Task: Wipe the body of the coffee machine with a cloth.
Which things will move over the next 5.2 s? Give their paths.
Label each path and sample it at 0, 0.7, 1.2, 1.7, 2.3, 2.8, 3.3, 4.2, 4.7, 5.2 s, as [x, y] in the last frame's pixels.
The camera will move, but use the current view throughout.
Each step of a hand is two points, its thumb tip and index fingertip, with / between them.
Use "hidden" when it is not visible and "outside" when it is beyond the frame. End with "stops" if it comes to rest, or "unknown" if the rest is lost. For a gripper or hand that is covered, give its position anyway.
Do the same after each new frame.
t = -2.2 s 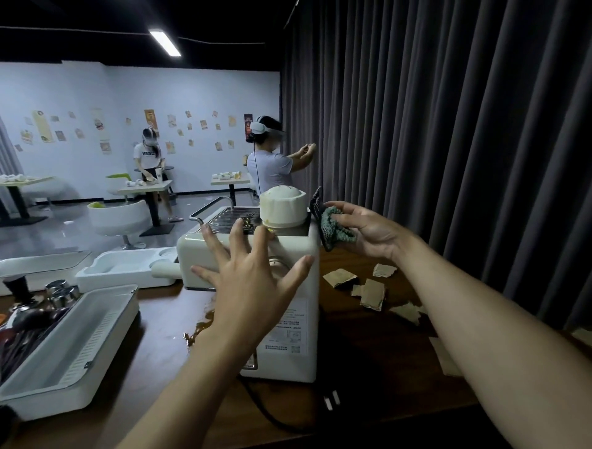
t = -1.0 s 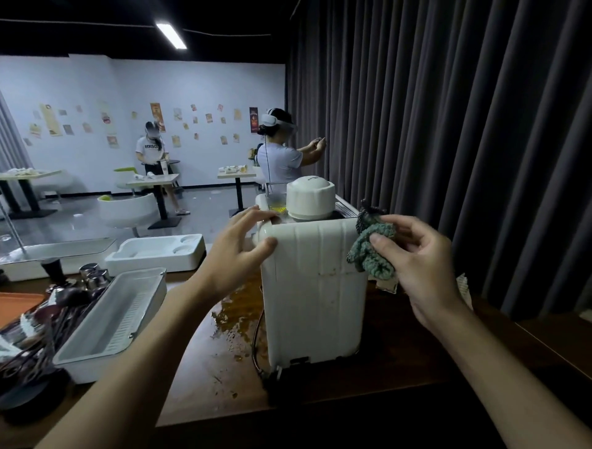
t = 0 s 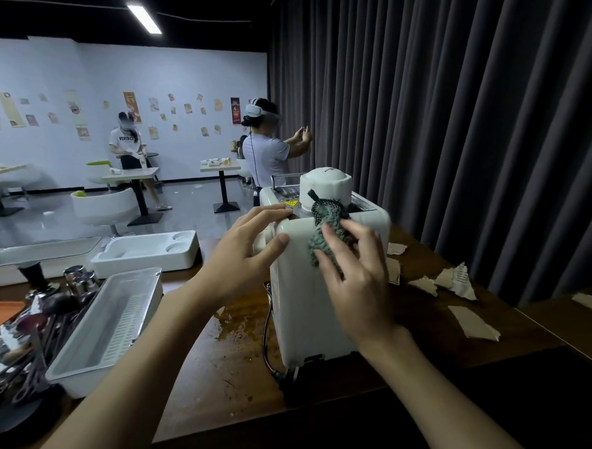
green cloth: [328, 227] [373, 238] [361, 246] [327, 260] [341, 277] [309, 286] [304, 296] [356, 302] [313, 331] [301, 354]
left hand: [288, 232]/[293, 212] [286, 236]/[294, 212] [287, 239]/[294, 212] [285, 229]/[294, 211] [292, 244]/[295, 213] [292, 244]/[294, 214] [292, 242]/[295, 212] [299, 249]/[292, 213] stops
right hand: [325, 248]/[332, 221] [362, 250]/[374, 231] [349, 260]/[358, 242] [332, 268]/[336, 247] [345, 274]/[355, 252] [313, 282]/[318, 270] [290, 293]/[308, 283] [349, 305]/[362, 292] [306, 331]/[314, 323] [292, 356]/[300, 351]

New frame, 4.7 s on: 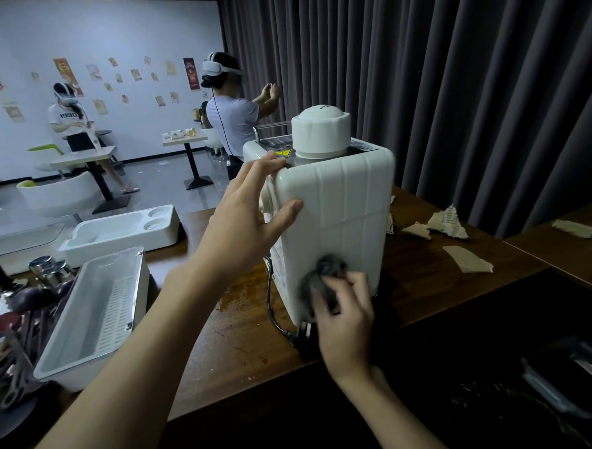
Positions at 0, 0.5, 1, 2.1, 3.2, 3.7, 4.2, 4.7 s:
green cloth: [321, 286] [311, 311] [340, 307] [368, 279] [329, 272] [321, 256] [323, 232] [323, 207]
right hand: [314, 288]/[322, 278] [301, 314]/[310, 309] [337, 303]/[340, 305] [369, 273]/[378, 265] [327, 270]/[343, 249] [322, 259]/[326, 251] [327, 238]/[331, 227] [328, 204]/[331, 187]

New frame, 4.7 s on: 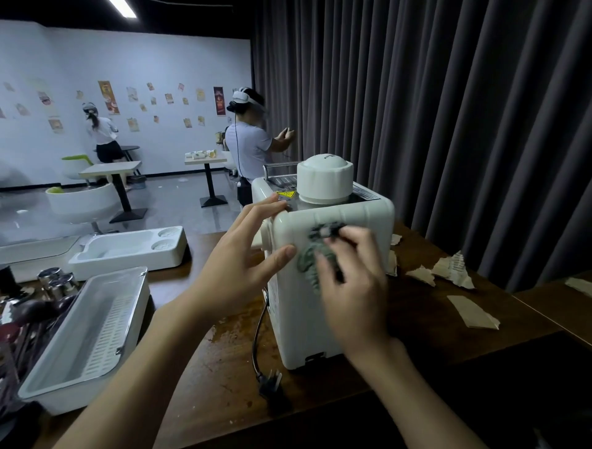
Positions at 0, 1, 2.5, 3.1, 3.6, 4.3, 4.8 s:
white coffee machine: [325, 268] [325, 268] [325, 268] [328, 268] [299, 264] [297, 263] [310, 271]
green cloth: [320, 251] [323, 219] [354, 303] [390, 286] [365, 303] [354, 165] [378, 181]
left hand: [295, 247]/[291, 206] [296, 250]/[292, 205] [298, 252]/[293, 206] [321, 252]/[259, 198] [284, 232]/[243, 190] [338, 184]/[278, 155] [294, 206]/[274, 155]
right hand: [325, 249]/[329, 232] [338, 233]/[326, 205] [347, 315]/[350, 307] [384, 283]/[394, 261] [358, 295]/[355, 268] [350, 162]/[343, 154] [369, 170]/[366, 164]

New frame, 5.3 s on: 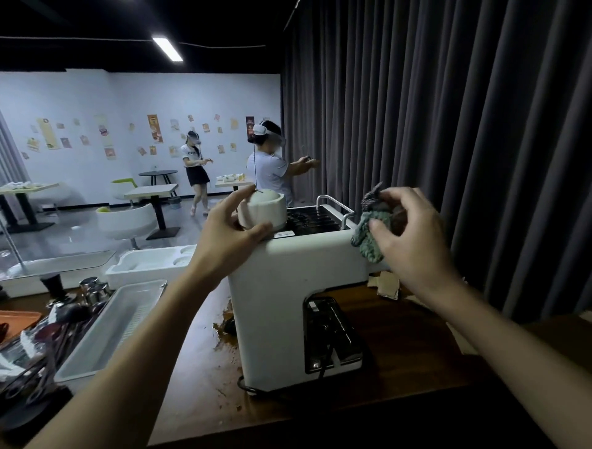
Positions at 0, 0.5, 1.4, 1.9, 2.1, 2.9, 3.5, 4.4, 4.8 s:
white coffee machine: [294, 292] [293, 290] [292, 287] [292, 287] [292, 287] [291, 287] [290, 286] [283, 286] [282, 285]
green cloth: [372, 228] [364, 239] [356, 254] [349, 249] [327, 276] [320, 266] [288, 280] [263, 263] [256, 289]
left hand: [271, 226]/[257, 186] [263, 225]/[258, 186] [262, 226]/[259, 183] [259, 227]/[259, 185] [261, 228]/[258, 185] [255, 227]/[251, 191] [253, 228]/[249, 192] [236, 229]/[244, 195] [237, 235]/[244, 204]
right hand: [373, 217]/[378, 192] [359, 261]/[363, 218] [349, 265]/[366, 240] [351, 259]/[355, 246] [328, 286]/[331, 271] [321, 271]/[322, 255] [290, 286]/[288, 272] [262, 274]/[256, 256] [259, 300]/[250, 284]

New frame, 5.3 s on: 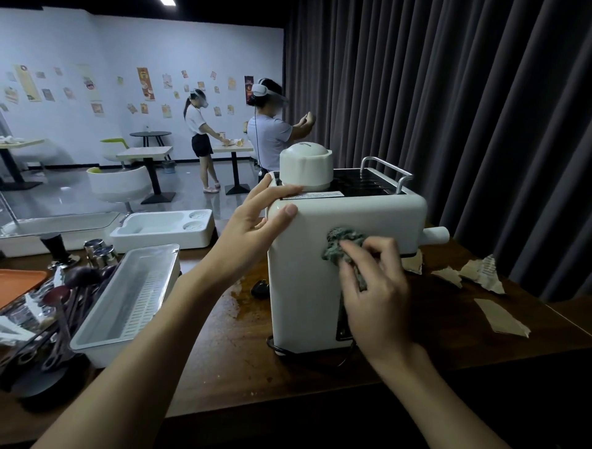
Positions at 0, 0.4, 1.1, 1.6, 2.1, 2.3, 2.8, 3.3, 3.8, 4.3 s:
green cloth: [345, 250] [315, 273] [287, 292] [325, 298] [305, 313] [279, 342] [308, 344] [325, 346] [361, 338] [380, 333]
left hand: [299, 204]/[312, 187] [296, 206]/[308, 188] [294, 215]/[296, 185] [293, 231]/[291, 187] [296, 246]/[286, 190] stops
right hand: [346, 257]/[345, 242] [310, 279]/[318, 262] [289, 300]/[289, 286] [321, 305]/[326, 293] [301, 325]/[305, 313] [282, 354]/[280, 345] [311, 359]/[308, 350] [323, 342]/[330, 338] [367, 329]/[372, 333] [374, 337]/[384, 329]

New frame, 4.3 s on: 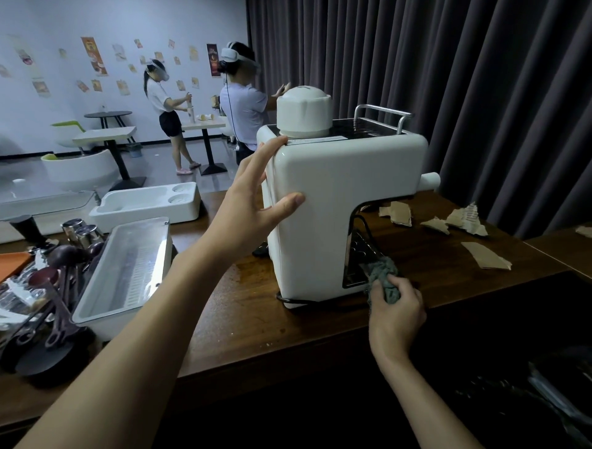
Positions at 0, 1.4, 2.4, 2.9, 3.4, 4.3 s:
green cloth: [382, 278] [326, 250] [365, 186] [395, 151] [419, 145] [380, 123]
left hand: [302, 193]/[285, 136] [304, 195]/[287, 139] [282, 156]/[294, 138] [284, 156]/[296, 136] [284, 155]/[293, 144] [316, 121]/[296, 89]
right hand: [377, 282]/[385, 274] [320, 253]/[328, 240] [363, 178]/[371, 165] [393, 148]/[401, 132] [416, 140]/[414, 123] [368, 119]/[357, 110]

